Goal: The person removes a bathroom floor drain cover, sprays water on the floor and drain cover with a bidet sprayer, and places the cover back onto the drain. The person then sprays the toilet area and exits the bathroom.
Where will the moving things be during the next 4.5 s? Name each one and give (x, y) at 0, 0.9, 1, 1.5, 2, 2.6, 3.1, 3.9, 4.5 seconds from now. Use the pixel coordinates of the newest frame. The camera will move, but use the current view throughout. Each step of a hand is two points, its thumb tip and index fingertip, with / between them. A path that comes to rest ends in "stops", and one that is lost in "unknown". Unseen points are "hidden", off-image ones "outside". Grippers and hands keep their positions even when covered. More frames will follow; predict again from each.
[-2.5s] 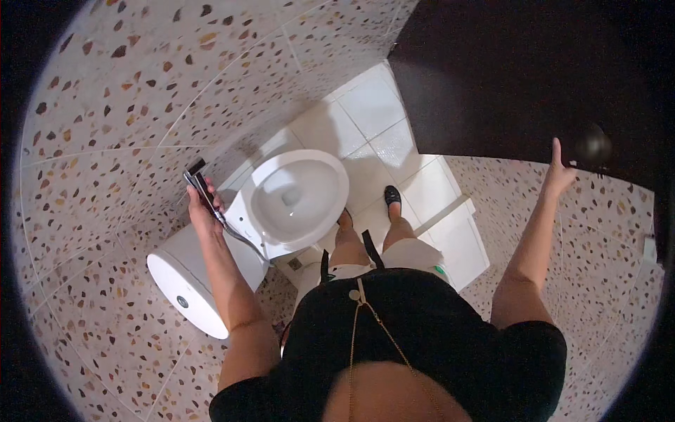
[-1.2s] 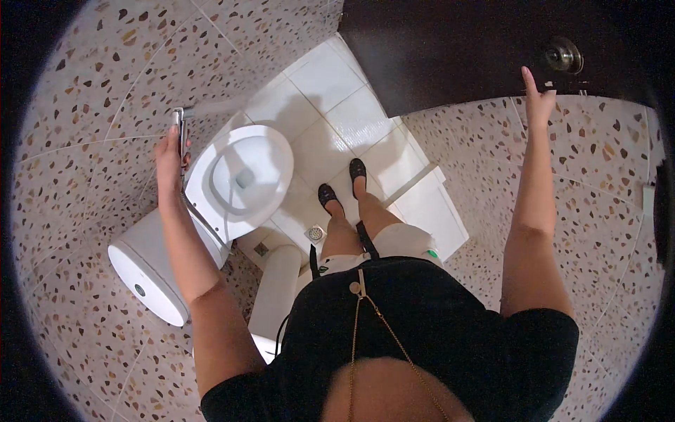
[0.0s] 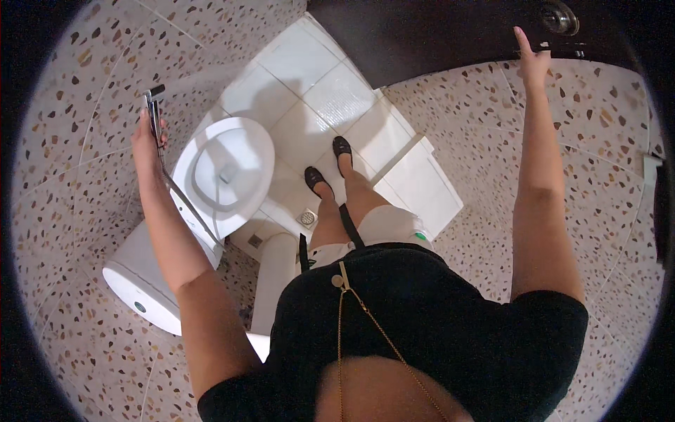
chrome bidet sprayer: (154, 113) (226, 101) (235, 101) (268, 129) (349, 178) (336, 158) (300, 194) (285, 170) (325, 224)
dark brown door: (464, 32) (462, 41) (464, 43) (410, 0) stops
left hand: (145, 109)/(161, 114) (219, 90)/(234, 102) (228, 90)/(243, 102) (259, 127)/(273, 140) (345, 178)/(339, 181) (335, 165)/(328, 163) (259, 195)/(262, 188) (361, 275)/(360, 274) (307, 242)/(308, 240)
right hand: (519, 31)/(528, 29) (512, 30)/(523, 30) (519, 29)/(535, 32) (432, 93)/(433, 97) (347, 154)/(344, 156) (345, 159)/(339, 164) (303, 198)/(297, 200) (280, 164)/(278, 170) (326, 232)/(321, 221)

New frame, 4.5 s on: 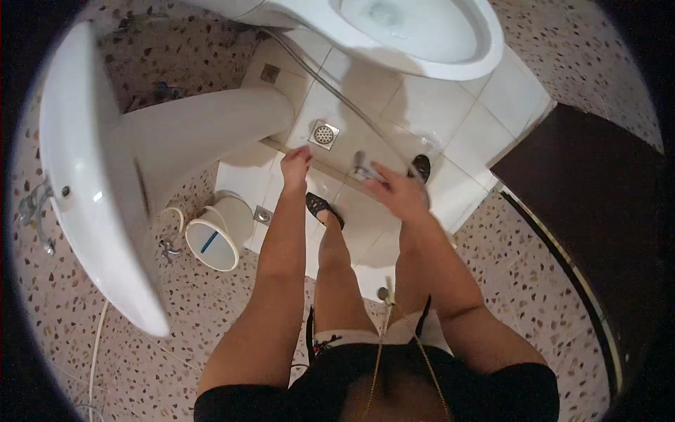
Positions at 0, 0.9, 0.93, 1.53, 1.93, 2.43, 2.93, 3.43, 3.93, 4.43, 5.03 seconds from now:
chrome bidet sprayer: (374, 176) (359, 152) (360, 150) (354, 153) (416, 94) (416, 19) (506, 109) (367, 136) hidden hidden hidden
round perforated metal drain cover: (324, 134) (323, 132) (323, 132) (320, 131) (304, 187) (294, 305) (268, 313) (275, 305) (284, 316) (292, 309) (292, 312)
left hand: (305, 148)/(307, 149) (322, 140)/(316, 130) (323, 139)/(316, 129) (327, 141)/(321, 133) (301, 197)/(299, 194) (291, 311)/(290, 308) (270, 318)/(270, 317) (273, 309)/(272, 309) (283, 319)/(281, 317) (287, 314)/(285, 311) (290, 316)/(287, 313)
right hand: (364, 183)/(371, 167) (359, 154)/(356, 151) (361, 153)/(358, 151) (357, 159)/(357, 159) (419, 84)/(410, 101) outside/(405, 20) (526, 104)/(507, 104) (376, 101)/(364, 119) (562, 83)/(541, 84) (556, 75)/(539, 78) (534, 53)/(519, 62)

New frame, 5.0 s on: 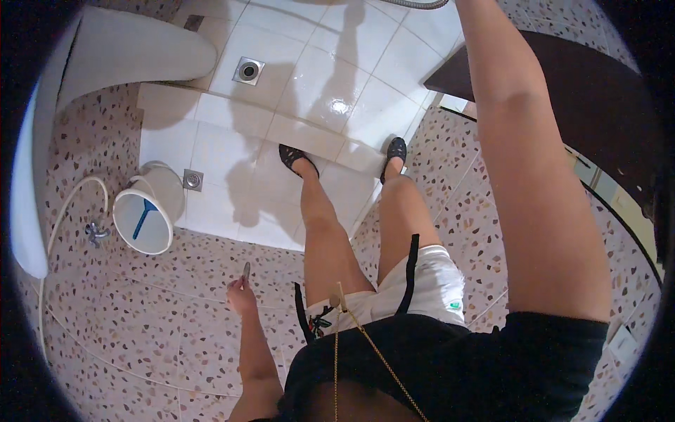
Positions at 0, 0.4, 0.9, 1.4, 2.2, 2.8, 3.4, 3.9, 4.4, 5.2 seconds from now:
chrome bidet sprayer: hidden (452, 10) (431, 12) outside (428, 3) (389, 44) (405, 20) (406, 13) (373, 0) hidden
round perforated metal drain cover: (246, 272) (253, 268) (250, 270) (240, 262) (236, 267) (298, 253) (290, 245) (297, 259) (300, 254) (304, 258)
left hand: (245, 280)/(242, 279) (252, 277)/(247, 275) (249, 277)/(246, 276) (239, 270)/(236, 271) (237, 277)/(234, 278) (299, 262)/(294, 262) (292, 255)/(285, 255) (299, 266)/(294, 267) (301, 263)/(296, 263) (307, 266)/(302, 268)
right hand: outside outside outside outside outside (399, 34)/(388, 37) (416, 12)/(403, 14) (416, 3)/(402, 8) outside unknown

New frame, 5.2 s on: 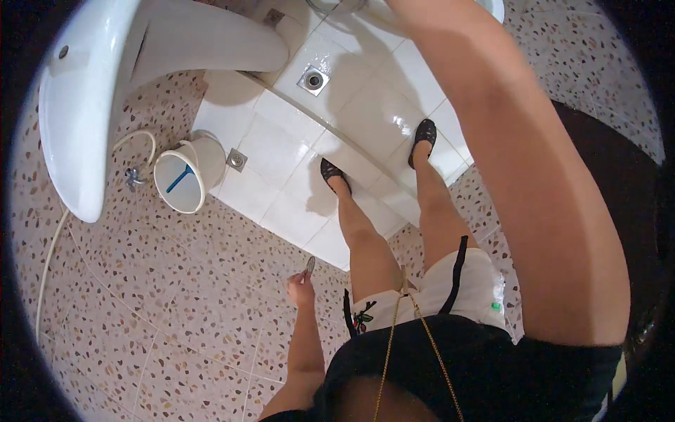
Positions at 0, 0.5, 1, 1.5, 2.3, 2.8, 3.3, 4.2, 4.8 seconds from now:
chrome bidet sprayer: hidden hidden hidden (371, 19) (403, 74) (438, 19) hidden hidden hidden
round perforated metal drain cover: (310, 266) (312, 260) (309, 259) (310, 259) (310, 258) (312, 251) (278, 253) (293, 258) (305, 261)
left hand: (309, 273)/(306, 273) (309, 270)/(305, 269) (306, 266)/(303, 266) (307, 268)/(304, 267) (309, 264)/(306, 264) (307, 260)/(303, 260) (278, 262)/(274, 262) (291, 265)/(288, 265) (304, 269)/(301, 269)
right hand: outside outside outside (360, 8)/(375, 27) (406, 75)/(408, 77) outside/(428, 11) outside outside outside

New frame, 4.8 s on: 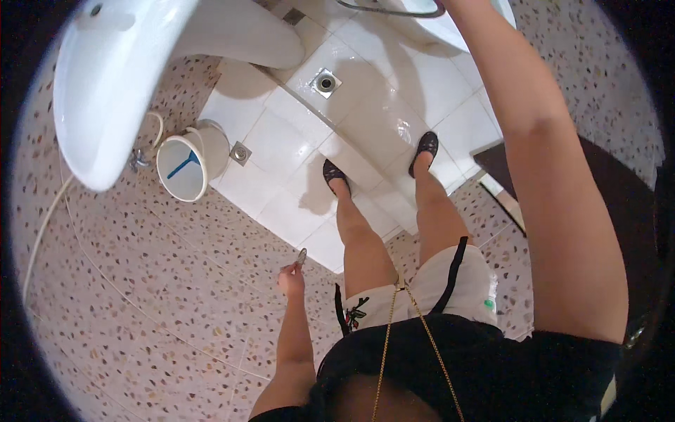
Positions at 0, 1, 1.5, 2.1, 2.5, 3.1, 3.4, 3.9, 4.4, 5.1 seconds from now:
chrome bidet sprayer: hidden (331, 94) (343, 74) (333, 87) (338, 93) (328, 99) (335, 96) (330, 105) (337, 92) (271, 75)
round perforated metal drain cover: (302, 257) (269, 167) (291, 115) stops
left hand: (298, 266)/(295, 265) (266, 175)/(266, 172) (281, 85)/(274, 83) (286, 61)/(286, 61) (338, 73)/(334, 69) (330, 76)/(327, 71) (346, 85)/(345, 85) (350, 88)/(340, 81) (248, 40)/(238, 38) (254, 40)/(252, 40)
right hand: outside (326, 107)/(341, 86) (339, 84)/(348, 76) (331, 87)/(337, 82) (335, 94)/(344, 88) (326, 102)/(335, 94) (334, 104)/(342, 96) (328, 102)/(337, 96) (324, 86)/(336, 80) (267, 84)/(278, 69)

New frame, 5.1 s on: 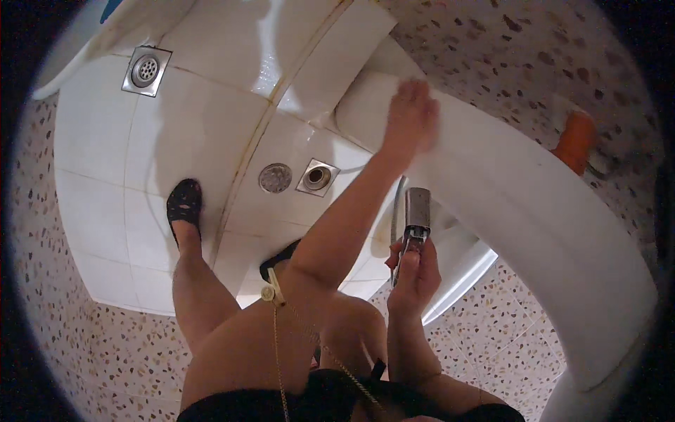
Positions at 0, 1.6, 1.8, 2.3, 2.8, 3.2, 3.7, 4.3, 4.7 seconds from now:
chrome bidet sprayer: (415, 230) (515, 254) (467, 262) (558, 295) (494, 241) (529, 219) (431, 256) (366, 345) (413, 336)
round perforated metal drain cover: (275, 177) (275, 177) (275, 177) (275, 177) (280, 173) (261, 197) (256, 183) (356, 192) (356, 192)
left hand: (427, 100)/(418, 82) (162, 285)/(163, 282) (166, 276)/(165, 272) (224, 274)/(221, 266) (279, 180)/(260, 157) (242, 216)/(231, 200) (253, 185)/(240, 170) (277, 235)/(277, 230) (206, 309)/(194, 299)
right hand: (411, 251)/(416, 226) (512, 308)/(482, 252) (484, 296)/(468, 256) (574, 299)/(542, 295) (522, 234)/(484, 240) (567, 197)/(520, 210) (449, 246)/(427, 256) (374, 360)/(366, 337) (426, 344)/(416, 329)

